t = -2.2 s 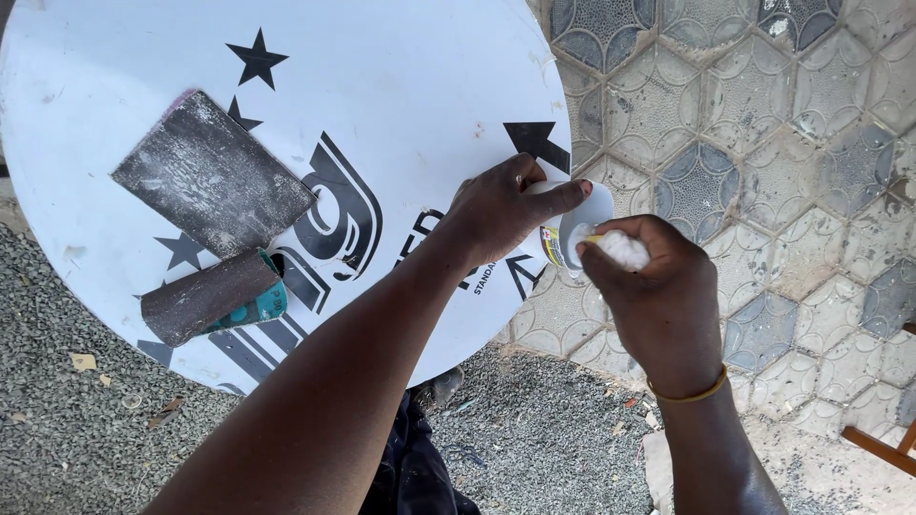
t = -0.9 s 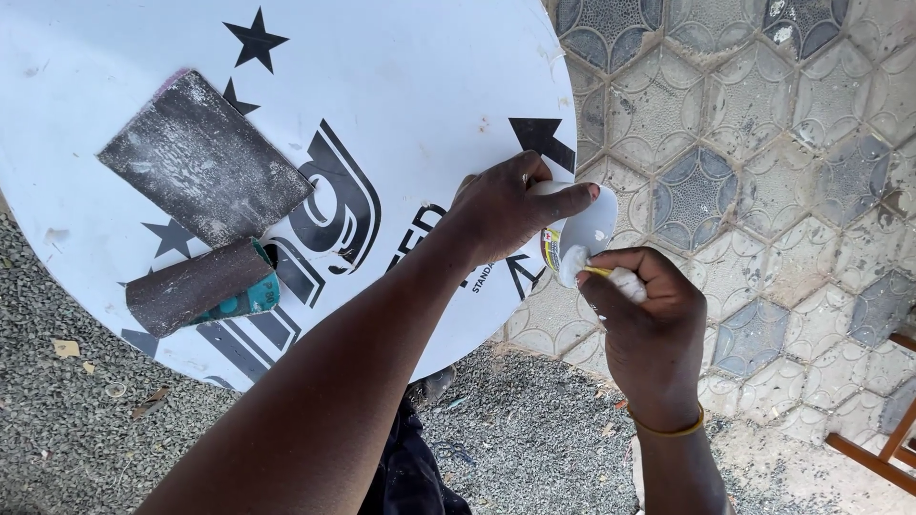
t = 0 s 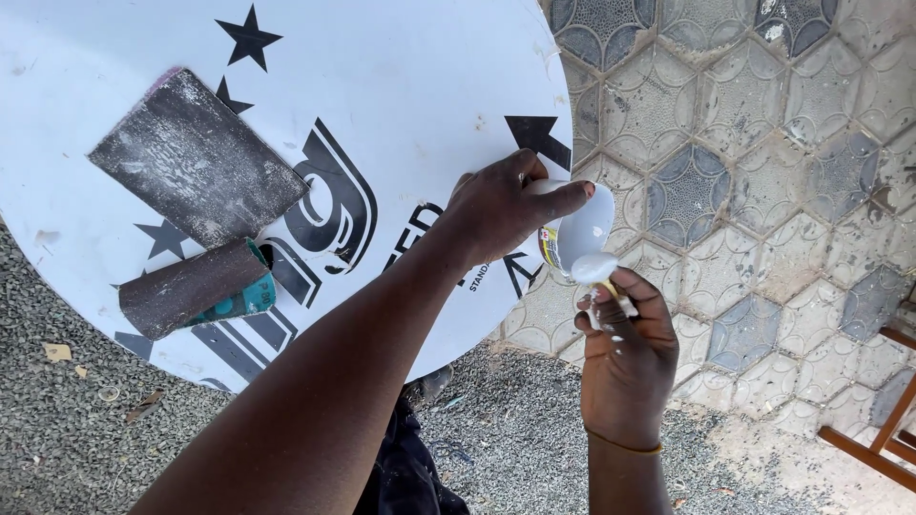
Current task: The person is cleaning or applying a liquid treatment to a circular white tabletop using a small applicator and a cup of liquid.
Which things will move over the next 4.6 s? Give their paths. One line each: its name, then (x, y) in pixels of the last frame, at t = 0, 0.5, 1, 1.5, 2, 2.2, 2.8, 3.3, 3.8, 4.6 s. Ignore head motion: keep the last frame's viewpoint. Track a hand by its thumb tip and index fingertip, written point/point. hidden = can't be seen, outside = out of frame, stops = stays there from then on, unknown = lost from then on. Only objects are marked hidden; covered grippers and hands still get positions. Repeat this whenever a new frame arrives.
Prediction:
white plastic cup with yellow label: (575, 229) (573, 228) (563, 237) (559, 233) (570, 229) (571, 233) (559, 237) (576, 240) (556, 243) (570, 239)
yellow-handled applicator with white cotton wad: (607, 282) (620, 260) (581, 228) (581, 231) (607, 254) (607, 243) (585, 238) (618, 269) (582, 245) (620, 264)
left hand: (583, 194)/(544, 199) (581, 194)/(543, 198) (587, 191)/(546, 206) (585, 201)/(552, 202) (583, 194)/(548, 213) (585, 198)/(548, 216) (590, 201)/(557, 204) (590, 208)/(557, 210) (585, 205)/(548, 222) (582, 201)/(544, 223)
right hand: (609, 298)/(616, 275) (609, 281)/(623, 247) (586, 245)/(581, 212) (575, 245)/(568, 227) (617, 259)/(601, 234) (611, 257)/(610, 234) (577, 243)/(580, 218) (632, 270)/(617, 249) (574, 250)/(576, 231) (636, 281)/(620, 252)

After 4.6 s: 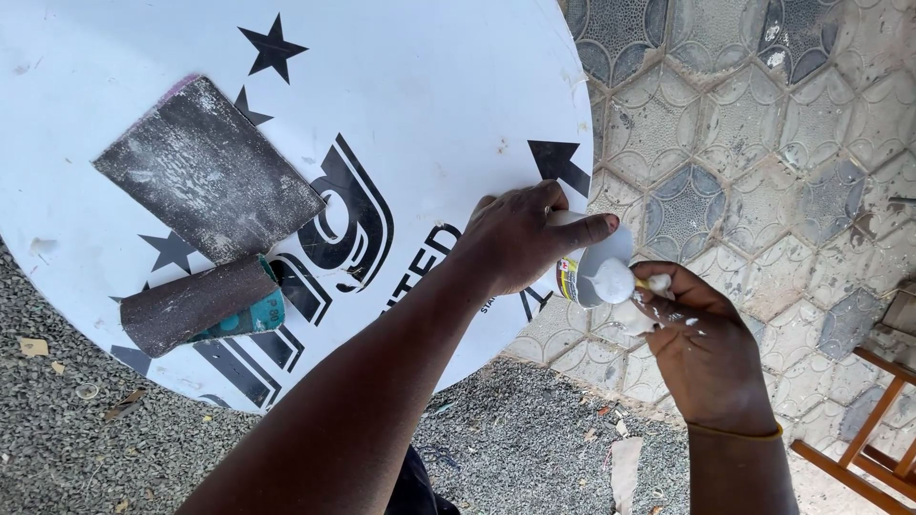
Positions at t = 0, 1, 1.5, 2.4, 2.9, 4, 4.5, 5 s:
white plastic cup with yellow label: (591, 259) (591, 268) (590, 267) (581, 263) (586, 260) (543, 218) (586, 285) (600, 306)
yellow-handled applicator with white cotton wad: (635, 285) (615, 338) (600, 335) (603, 265) (607, 263) (678, 365) (658, 386) (680, 406)
left hand: (609, 224)/(562, 240) (610, 239)/(565, 239) (612, 238)/(566, 233) (622, 228)/(572, 240) (601, 253)/(582, 231) (487, 185)/(528, 169) (544, 255)/(566, 226) (567, 313)/(565, 263)
right hand: (650, 303)/(636, 273) (633, 345)/(623, 323) (582, 344)/(606, 339) (597, 275)/(604, 248) (594, 276)/(597, 263) (708, 378)/(710, 349) (688, 409)/(677, 360) (698, 428)/(671, 362)

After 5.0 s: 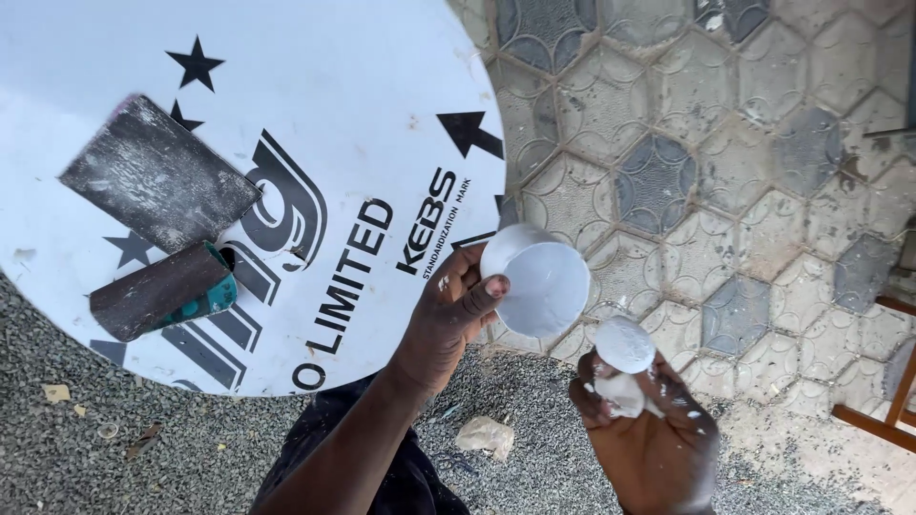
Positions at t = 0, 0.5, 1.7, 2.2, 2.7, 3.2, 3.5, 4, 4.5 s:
white plastic cup with yellow label: (538, 282) (539, 456) hidden hidden hidden hidden hidden hidden hidden
yellow-handled applicator with white cotton wad: (624, 362) outside hidden hidden hidden hidden hidden hidden hidden
left hand: (500, 289)/(509, 252) (492, 458)/(491, 388) unknown
right hand: (641, 378)/(612, 323) outside/(640, 513) unknown

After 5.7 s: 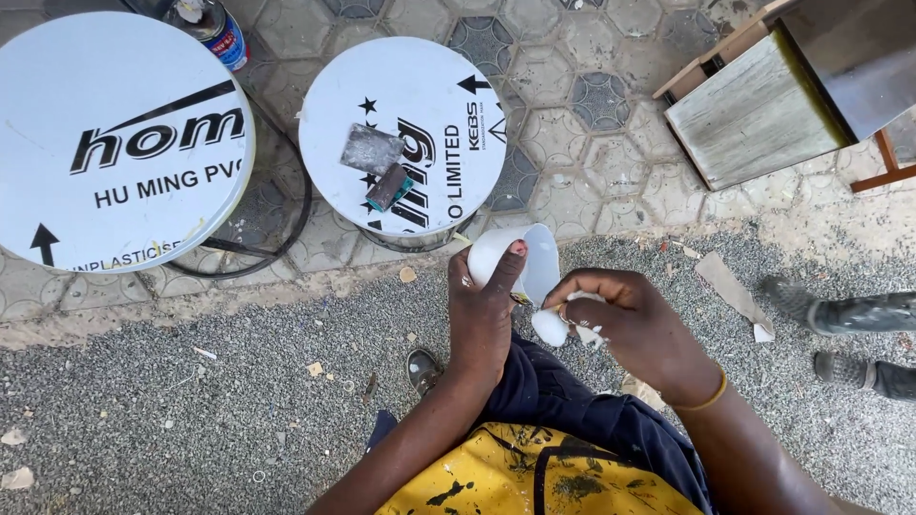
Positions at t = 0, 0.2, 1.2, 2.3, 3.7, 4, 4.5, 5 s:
white plastic cup with yellow label: (517, 262) (527, 249) (568, 179) (556, 173) (524, 153) (487, 195) (426, 212) (433, 200)
yellow-handled applicator with white cotton wad: (564, 316) (575, 280) (621, 185) (613, 197) (560, 169) (562, 171) (495, 191) (488, 212)
left hand: (519, 242)/(487, 248) (536, 223)/(503, 234) (560, 158)/(537, 173) (557, 159)/(527, 170) (532, 116)/(504, 147) (473, 186)/(456, 185) (404, 197)/(401, 201) (415, 179)/(410, 185)
right hand: (571, 307)/(546, 302) (587, 277)/(562, 268) (626, 201)/(628, 182) (618, 206)/(604, 190) (562, 164)/(549, 164) (562, 173)/(550, 176) (496, 193)/(487, 188) (489, 215)/(484, 207)

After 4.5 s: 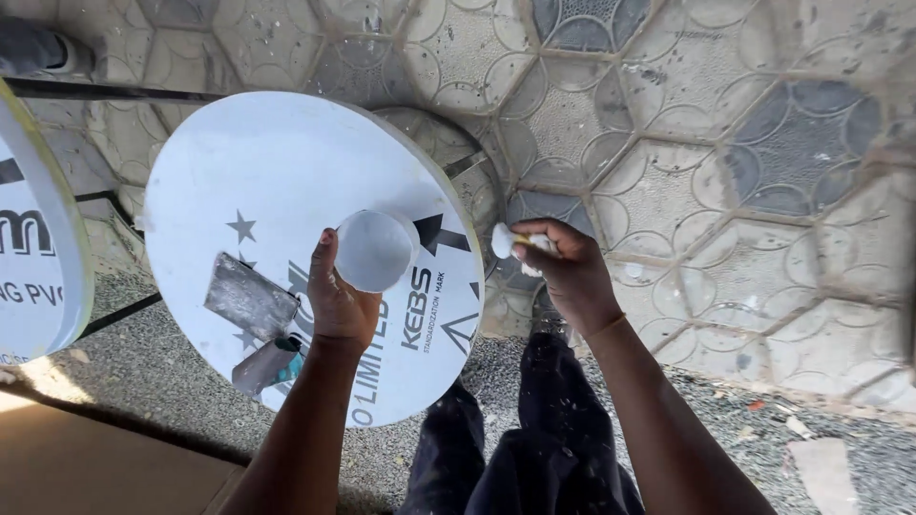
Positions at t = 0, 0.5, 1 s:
white plastic cup with yellow label: (376, 249) (377, 244) (358, 237)
yellow-handled applicator with white cotton wad: (520, 242) (494, 271) (473, 243)
left hand: (318, 235)/(348, 216) (320, 225)/(357, 199) (306, 228)/(338, 205)
right hand: (513, 251)/(511, 227) (496, 276)/(489, 262) (474, 245)/(460, 239)

